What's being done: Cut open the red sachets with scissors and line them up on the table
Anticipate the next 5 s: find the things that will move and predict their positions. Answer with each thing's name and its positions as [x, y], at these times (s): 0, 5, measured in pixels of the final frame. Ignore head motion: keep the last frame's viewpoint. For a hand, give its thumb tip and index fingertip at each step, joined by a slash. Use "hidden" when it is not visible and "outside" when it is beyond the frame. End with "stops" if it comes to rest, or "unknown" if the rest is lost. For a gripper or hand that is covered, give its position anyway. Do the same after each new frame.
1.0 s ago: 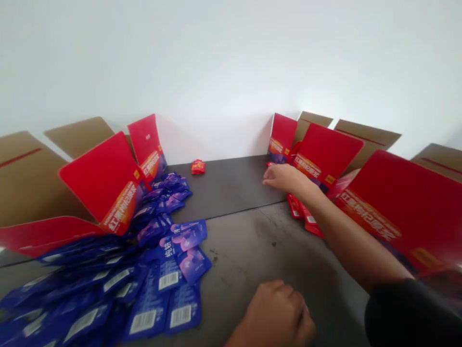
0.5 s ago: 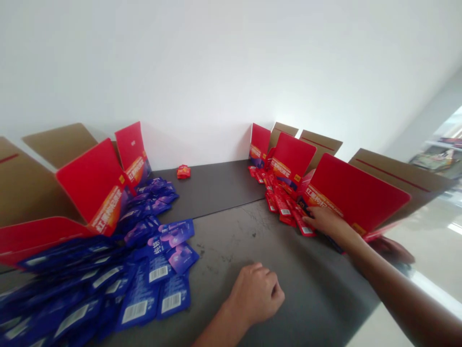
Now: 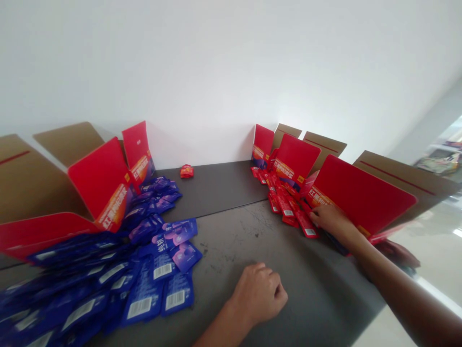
right hand: [309, 212]/[313, 220] [200, 168]/[201, 159]

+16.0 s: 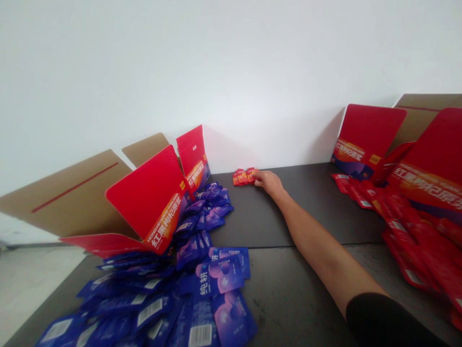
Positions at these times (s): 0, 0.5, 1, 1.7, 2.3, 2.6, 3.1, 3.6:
red sachet: hidden hidden hidden outside outside outside outside [359, 334]
right hand: [256, 182]/[252, 177] [252, 172]/[253, 166] [329, 247]/[325, 204] outside outside outside outside outside

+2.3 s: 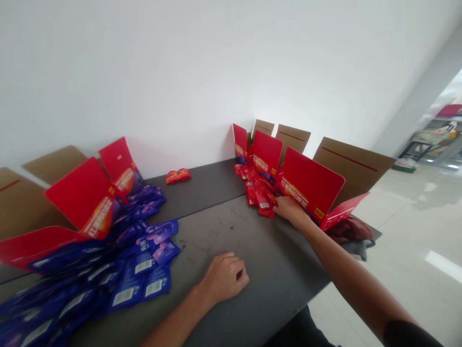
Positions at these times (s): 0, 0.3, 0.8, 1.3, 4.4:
red sachet: [274, 201] [279, 192] [226, 223] [212, 219] [193, 172]
left hand: [241, 270]/[238, 279] [243, 266]/[235, 274] [215, 226]/[228, 240] [215, 225]/[218, 235] [221, 229]/[229, 245]
right hand: [277, 206]/[276, 206] [283, 195]/[280, 192] [229, 209]/[224, 215] [223, 223]/[225, 231] [199, 173]/[199, 171]

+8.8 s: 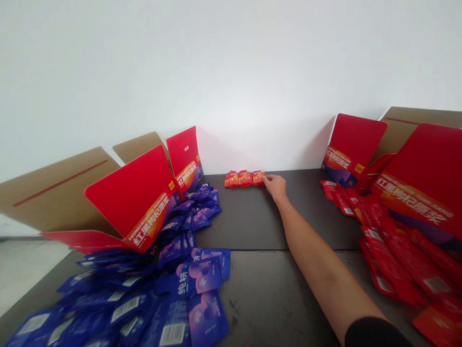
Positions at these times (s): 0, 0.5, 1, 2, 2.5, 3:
red sachet: [438, 322] [438, 322] [438, 322] [431, 320] outside [400, 293]
right hand: [264, 177]/[263, 178] [266, 173]/[267, 173] [272, 189]/[281, 174] [411, 329]/[424, 296] outside/[455, 334] outside/[451, 309]

